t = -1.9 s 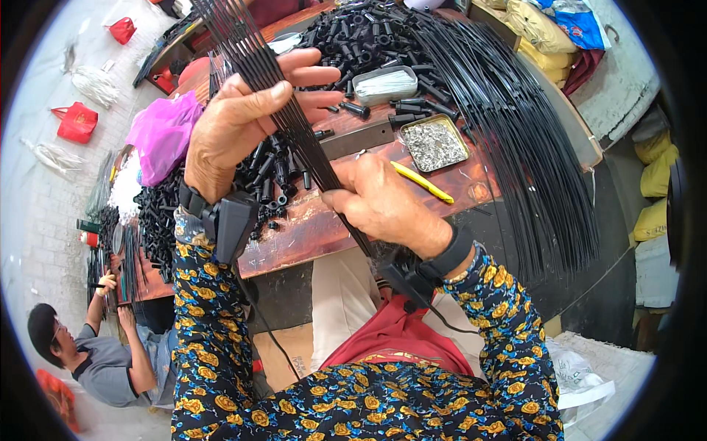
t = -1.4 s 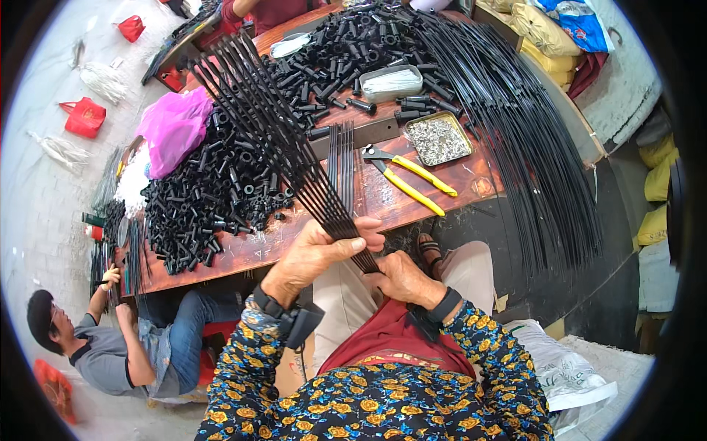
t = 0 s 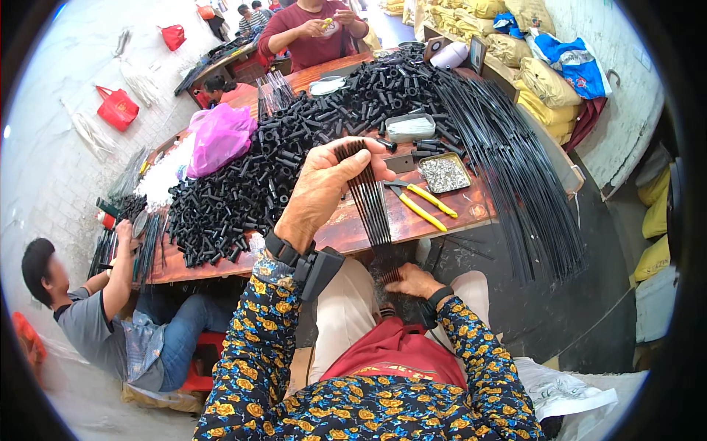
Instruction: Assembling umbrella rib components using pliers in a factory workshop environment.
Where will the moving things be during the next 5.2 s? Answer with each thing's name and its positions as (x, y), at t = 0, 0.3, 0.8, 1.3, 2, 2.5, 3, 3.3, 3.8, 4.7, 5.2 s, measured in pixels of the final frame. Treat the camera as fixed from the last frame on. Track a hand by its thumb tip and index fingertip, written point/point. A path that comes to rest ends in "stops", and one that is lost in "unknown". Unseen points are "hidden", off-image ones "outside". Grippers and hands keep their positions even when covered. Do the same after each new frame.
bundle of black umbrella ribs: (372, 212) (368, 217) (346, 207) (345, 195) (361, 217) (361, 223) stops
thin silver wire: hidden hidden hidden hidden (379, 157) (364, 149) (365, 146) (364, 146) (367, 145) stops
left hand: (368, 152)/(383, 149) (355, 153)/(370, 150) (346, 177)/(364, 172) (345, 173)/(361, 172) (360, 156)/(375, 153) (361, 160)/(378, 157) (363, 159)/(379, 157) (367, 160)/(383, 157) (369, 158)/(388, 156) (369, 159)/(386, 158) (367, 159)/(384, 160)
right hand: (388, 285)/(389, 279) (406, 279)/(414, 275) (417, 124)/(419, 121) (418, 117)/(420, 115) (411, 162)/(388, 148) (407, 164)/(378, 151) (409, 164)/(379, 148) (411, 163)/(381, 149) (417, 166)/(384, 147) (415, 173)/(387, 149) (419, 164)/(385, 146)

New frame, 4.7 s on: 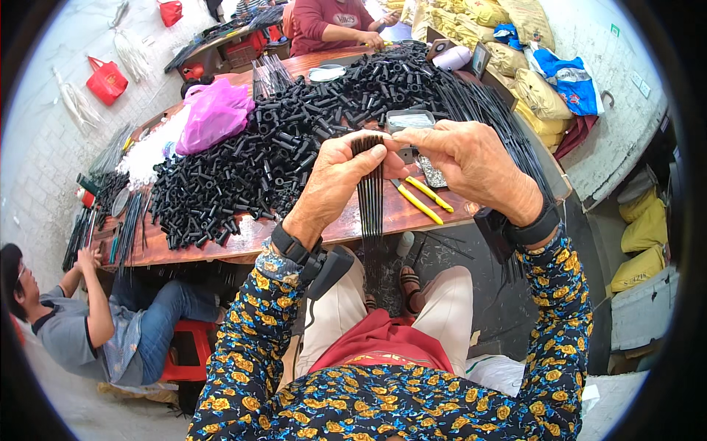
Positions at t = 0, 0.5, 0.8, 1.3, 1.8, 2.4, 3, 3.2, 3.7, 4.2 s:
thin silver wire: (384, 135) (387, 136) (389, 135) (395, 137) (398, 140) (384, 135) hidden hidden hidden (380, 139)
left hand: (382, 146)/(398, 147) (381, 146)/(397, 149) (383, 146)/(397, 149) (395, 154)/(409, 150) (400, 159)/(412, 151) (397, 161)/(408, 160) (383, 154)/(394, 153) (384, 156)/(394, 154) (389, 156)/(402, 156) (393, 154)/(404, 149)
right hand: (427, 164)/(403, 138) (432, 156)/(402, 135) (431, 155)/(402, 136) (429, 142)/(417, 134) (419, 138)/(407, 141) (403, 138)/(385, 123) unknown

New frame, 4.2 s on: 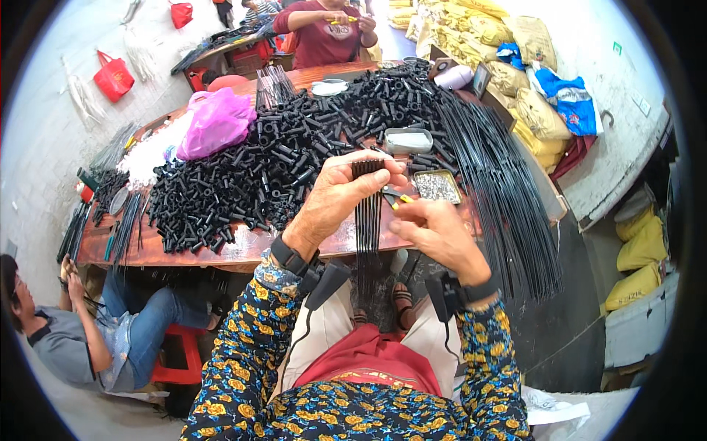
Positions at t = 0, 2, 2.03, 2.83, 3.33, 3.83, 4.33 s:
bundle of black umbrella ribs: (368, 234) (383, 253) (384, 249) (370, 275) (369, 278) (367, 259) (369, 273)
thin silver wire: (376, 161) (412, 227) (412, 214) (383, 370) (375, 379) (358, 220) (367, 344)
left hand: (387, 176)/(399, 172) (386, 227)/(378, 193) (386, 227)/(379, 193) (382, 233)/(373, 194) stops
right hand: (395, 224)/(397, 217) (410, 146)/(411, 145) (412, 139)/(413, 137) (401, 150)/(398, 153) (385, 167)/(379, 163) stops

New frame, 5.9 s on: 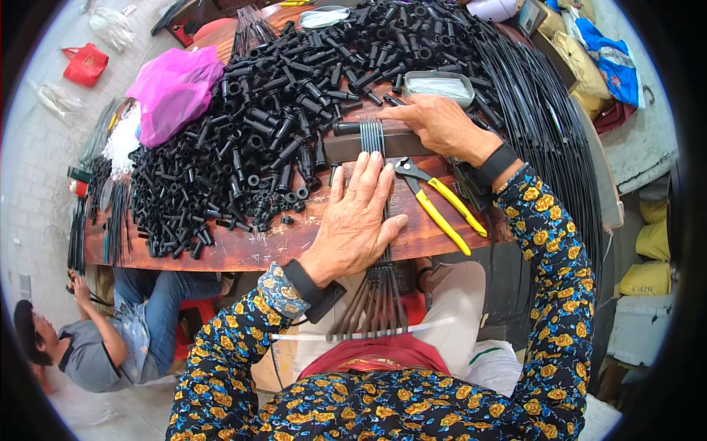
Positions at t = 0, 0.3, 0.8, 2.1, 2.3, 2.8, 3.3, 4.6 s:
thin silver wire: (368, 334) (370, 401) (363, 371) (372, 384) (373, 386) (381, 287) (389, 319) hidden
thin silver wire: (372, 118) (376, 117) (377, 119) (377, 117) (377, 117) (376, 113) (384, 108) (372, 118)
right hand: (413, 120)/(382, 112) (417, 120)/(386, 113) (422, 119)/(386, 115) (413, 119)/(386, 116) (412, 117)/(385, 114) (408, 114)/(385, 106) (410, 109)/(393, 100) (412, 119)/(381, 112)

